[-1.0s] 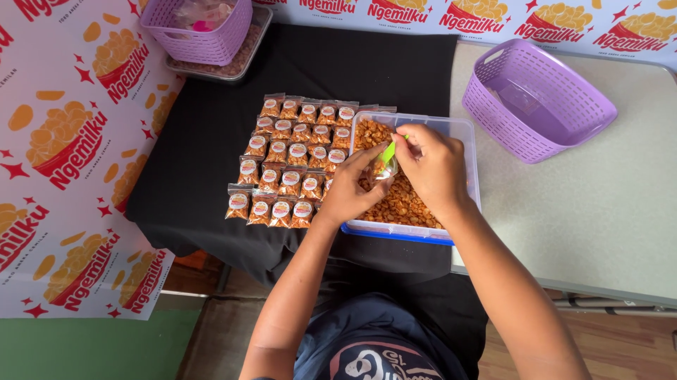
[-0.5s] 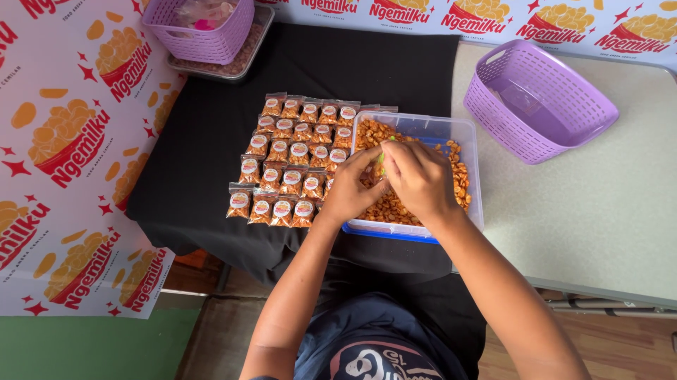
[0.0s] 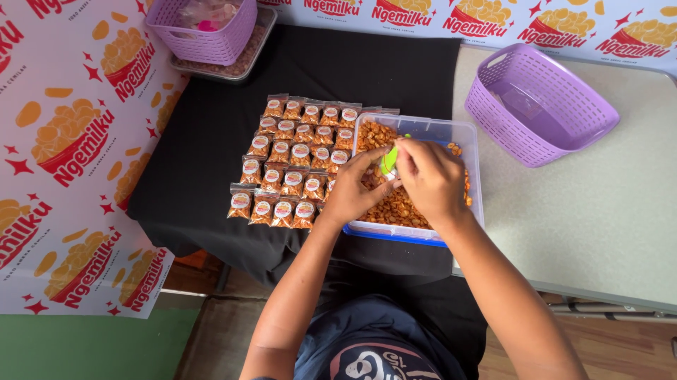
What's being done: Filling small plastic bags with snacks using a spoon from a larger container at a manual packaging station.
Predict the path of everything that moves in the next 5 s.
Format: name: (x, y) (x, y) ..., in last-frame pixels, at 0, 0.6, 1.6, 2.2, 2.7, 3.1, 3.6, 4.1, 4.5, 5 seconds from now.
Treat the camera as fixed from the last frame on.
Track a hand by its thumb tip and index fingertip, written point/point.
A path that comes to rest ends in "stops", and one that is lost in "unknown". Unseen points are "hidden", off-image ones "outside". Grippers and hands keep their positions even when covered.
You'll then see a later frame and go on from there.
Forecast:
green plastic spoon: (392, 155) (391, 159) (396, 161) (435, 153) (432, 162) (430, 164) (428, 168) (421, 179) stops
small clear plastic bag: (381, 173) (382, 176) (384, 177) (381, 163) (351, 153) (367, 161) (378, 168) stops
left hand: (397, 185)/(389, 149) (397, 187)/(392, 155) (397, 186)/(395, 150) (395, 175)/(391, 149) (326, 137)/(358, 122) (387, 170)/(383, 138) (404, 185)/(394, 147) (405, 187)/(395, 150) (404, 183)/(391, 147) (402, 180)/(389, 147)
right hand: (409, 142)/(397, 142) (406, 144)/(400, 145) (411, 151)/(409, 138) (454, 140)/(463, 132) (450, 146)/(457, 140) (447, 149)/(453, 143) (441, 152)/(447, 147) (433, 167)/(434, 158) stops

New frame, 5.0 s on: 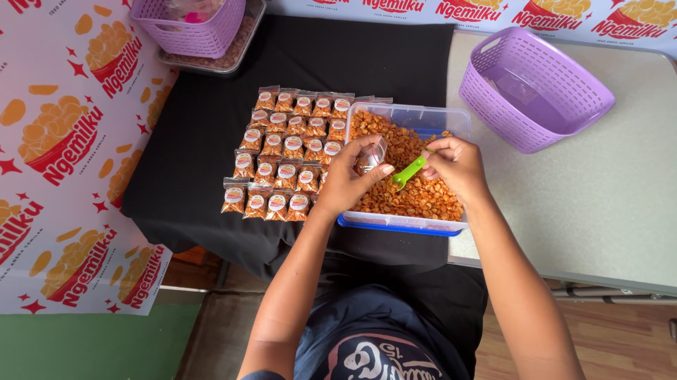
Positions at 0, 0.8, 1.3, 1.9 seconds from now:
green plastic spoon: (411, 169) (415, 143) (397, 155) (392, 159)
right hand: (426, 155)/(428, 147) (440, 128)/(449, 124) (417, 146)/(423, 138) (414, 154)/(413, 150)

